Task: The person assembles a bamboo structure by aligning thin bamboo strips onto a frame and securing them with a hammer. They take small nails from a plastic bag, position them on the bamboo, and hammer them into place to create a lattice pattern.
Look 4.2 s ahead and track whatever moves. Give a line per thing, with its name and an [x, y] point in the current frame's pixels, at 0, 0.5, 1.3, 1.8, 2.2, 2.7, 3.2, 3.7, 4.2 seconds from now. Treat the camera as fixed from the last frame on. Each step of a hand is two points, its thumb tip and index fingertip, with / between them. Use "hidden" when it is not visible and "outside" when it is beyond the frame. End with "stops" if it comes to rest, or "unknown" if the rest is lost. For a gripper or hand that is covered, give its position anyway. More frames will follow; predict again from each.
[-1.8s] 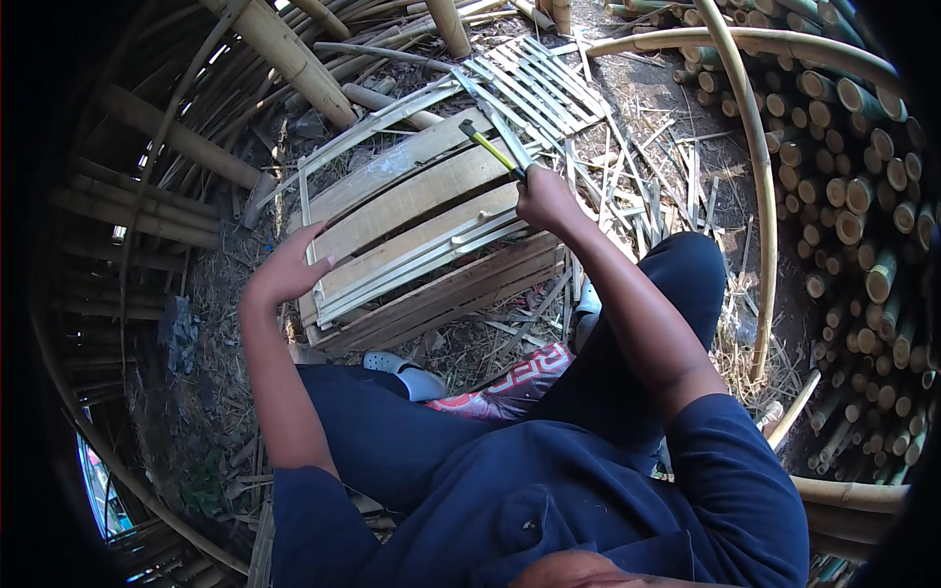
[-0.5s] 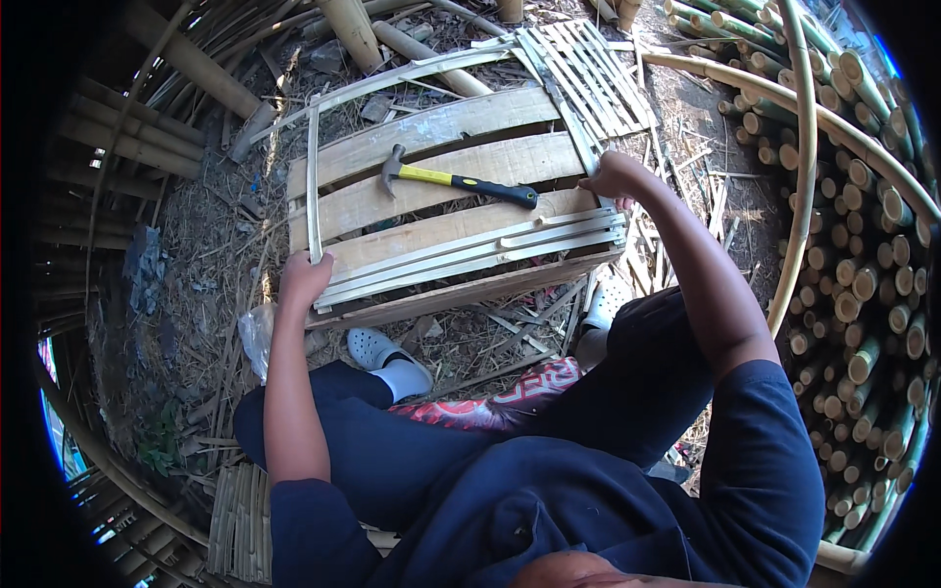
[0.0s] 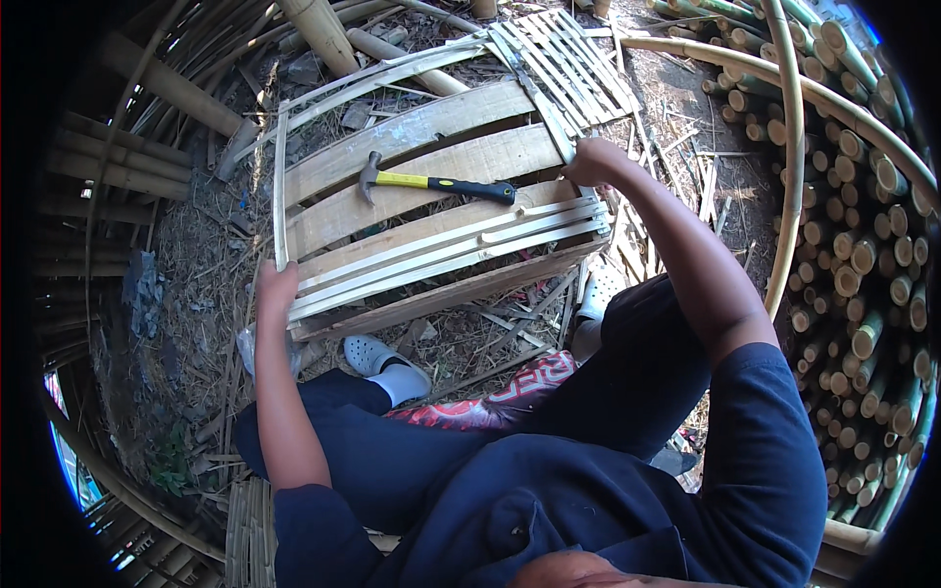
rectangular bamboo slat frame: [441, 238] [446, 234] [395, 127] [348, 120] [425, 157] [450, 199] [434, 209] [415, 182] [350, 162]
left hand: [297, 260]/[286, 267] [293, 257]/[287, 264] [263, 268]/[268, 273] [270, 271]/[274, 280] [281, 272]/[286, 282] [287, 269]/[292, 276] [278, 278]/[281, 281] [280, 278]/[286, 280] [285, 284]/[290, 281]
right hand: [573, 171]/[588, 173] [572, 158]/[589, 164] [618, 29]/[555, 40] [598, 9]/[508, 28] [600, 43]/[574, 82] [613, 103]/[597, 118] [605, 137]/[586, 116] [693, 90]/[589, 100] [677, 88]/[537, 35]

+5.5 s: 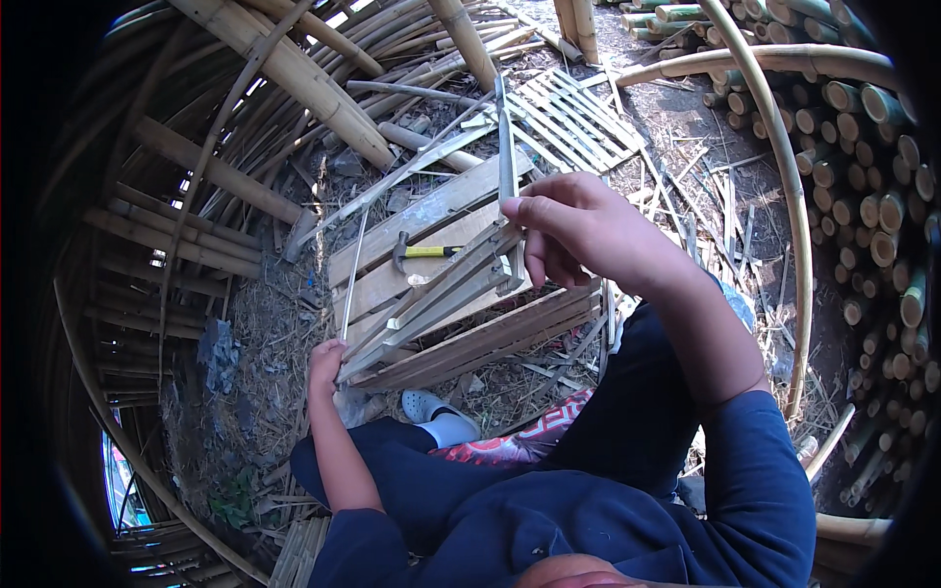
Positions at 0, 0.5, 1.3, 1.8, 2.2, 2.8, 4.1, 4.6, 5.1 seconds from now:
claw hammer with yellow and black handle: [441, 251] [441, 251] [441, 251] [441, 251] [441, 251] [441, 251] [604, 170] [613, 238] [626, 254]
rectangular bamboo slat frame: [431, 291] [436, 280] [438, 273] [462, 281] [475, 290] [464, 302] stops
left hand: [344, 342]/[348, 343] [344, 338]/[347, 338] [346, 340]/[347, 339] [360, 343]/[364, 343] [369, 346]/[358, 339] [444, 340]/[439, 308] [502, 245]/[485, 226] [504, 248]/[495, 230] [503, 250]/[498, 230]
right hand: [505, 204]/[512, 231] [512, 214]/[523, 228] [513, 195]/[520, 199] [571, 202]/[573, 209] [581, 220]/[581, 225] [486, 233]/[501, 217] [616, 206]/[627, 226] [637, 267]/[655, 282] [644, 284]/[654, 283]

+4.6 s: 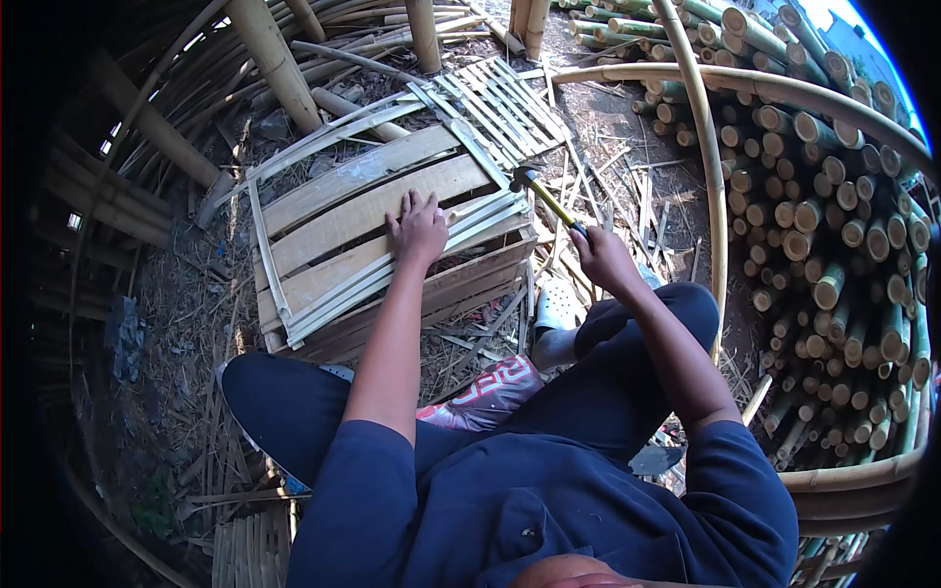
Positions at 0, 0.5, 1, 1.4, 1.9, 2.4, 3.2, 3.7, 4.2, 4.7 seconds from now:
claw hammer with yellow and black handle: [554, 204] [561, 223] [557, 220] [582, 210] [553, 217] [554, 214] [551, 200] [567, 225] [585, 217] [560, 229]
right hand: [574, 233]/[588, 250] [575, 253]/[583, 254] [571, 249]/[581, 256] [576, 246]/[585, 252] [569, 246]/[580, 256] [570, 245]/[581, 255] [567, 232]/[578, 245] [585, 256]/[595, 270] [584, 255]/[594, 265] [578, 259]/[588, 274]

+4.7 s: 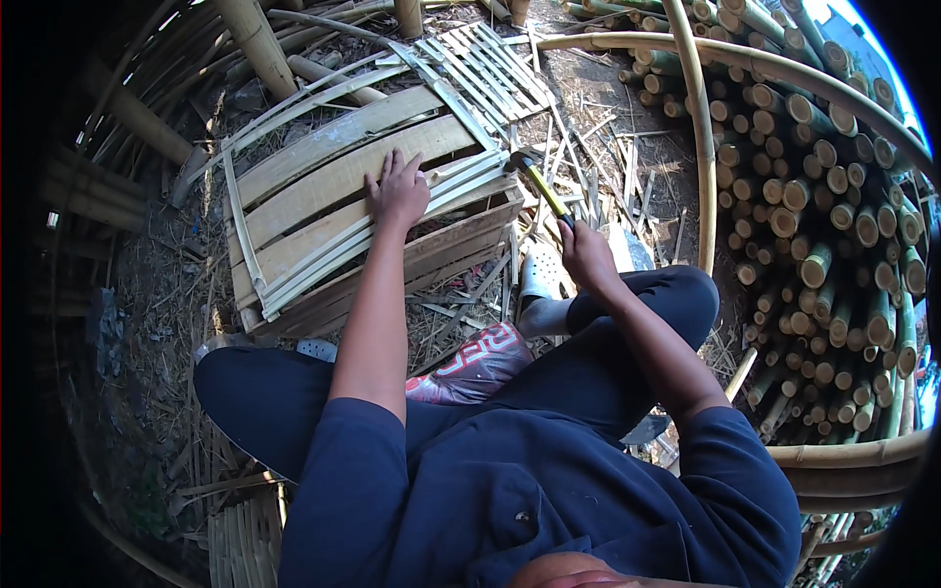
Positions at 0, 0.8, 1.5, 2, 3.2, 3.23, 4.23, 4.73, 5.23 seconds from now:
claw hammer with yellow and black handle: [545, 191] [548, 193] [541, 185] [544, 163] [368, 175] [354, 178] [327, 177] stops
rectangular bamboo slat frame: [373, 228] [373, 228] [373, 228] [373, 228] [373, 228] [373, 228] [388, 216] [378, 220] [375, 219]
right hand: [563, 222]/[573, 239] [561, 226]/[572, 241] [557, 222]/[567, 234] [557, 195]/[565, 216] [420, 215]/[420, 204] [407, 221]/[404, 203] [492, 166]/[513, 171] [489, 148]/[511, 149] [479, 155]/[499, 154]

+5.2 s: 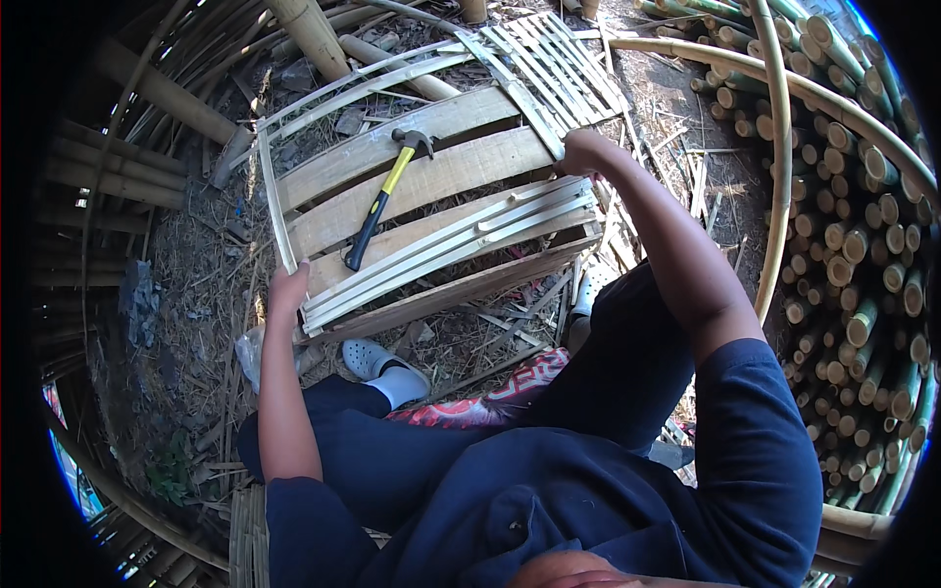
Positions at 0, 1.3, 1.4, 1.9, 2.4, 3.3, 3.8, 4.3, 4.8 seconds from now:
rectangular bamboo slat frame: [441, 234] [442, 230] [437, 231] [426, 229] [419, 225] [410, 231] [429, 240] [433, 237] [417, 234]
left hand: [309, 258]/[307, 266] [287, 251]/[293, 262] [278, 248]/[284, 258] [257, 234]/[262, 250] [244, 221]/[251, 229] [263, 222]/[270, 229] [302, 254]/[307, 266] [296, 257]/[300, 266] [271, 242]/[280, 242]
right hand: [557, 173]/[577, 173] [557, 177]/[579, 171] [555, 176]/[577, 172] [551, 176]/[582, 176] [557, 170]/[584, 174] [564, 167]/[584, 165] [562, 171]/[575, 158] [560, 163]/[568, 154] [567, 170]/[583, 170]

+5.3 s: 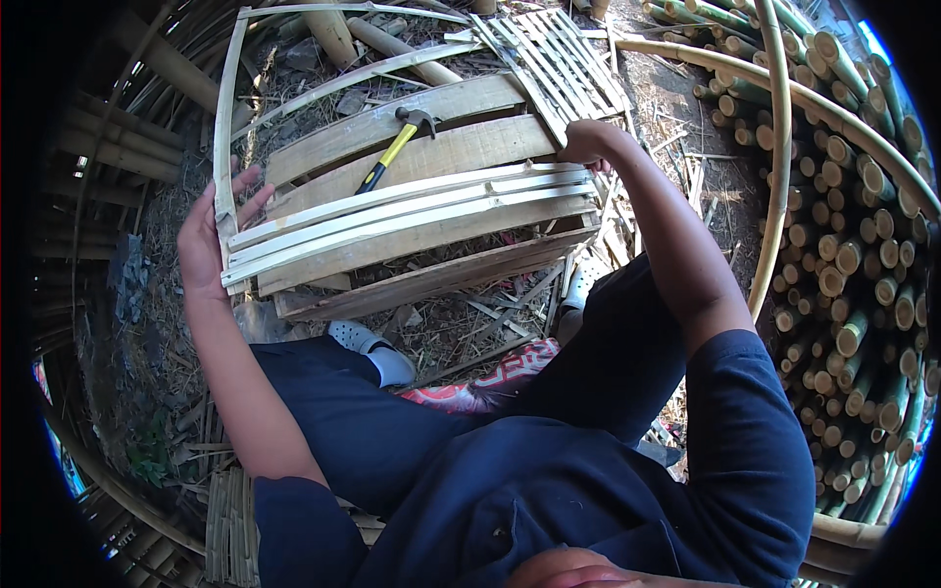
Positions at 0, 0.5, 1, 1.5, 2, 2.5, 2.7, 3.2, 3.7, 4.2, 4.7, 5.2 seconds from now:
rectangular bamboo slat frame: [400, 198] [386, 183] [383, 158] [384, 132] [389, 97] [448, 45] [461, 31] [531, 17] [491, 15] [413, 146] [420, 199] [440, 213]
left hand: [208, 182]/[237, 162] [168, 167]/[226, 122] [197, 113]/[230, 83] [207, 65]/[241, 41] outside outside unknown
right hand: [561, 155]/[587, 162] [563, 152]/[586, 161] [561, 150]/[585, 165] [560, 150]/[582, 169] [571, 152]/[580, 165] [580, 154]/[579, 167] [578, 155]/[575, 166] [578, 153]/[573, 165] [567, 152]/[564, 165] [554, 153]/[573, 161] [562, 154]/[565, 149] [559, 160]/[584, 164]

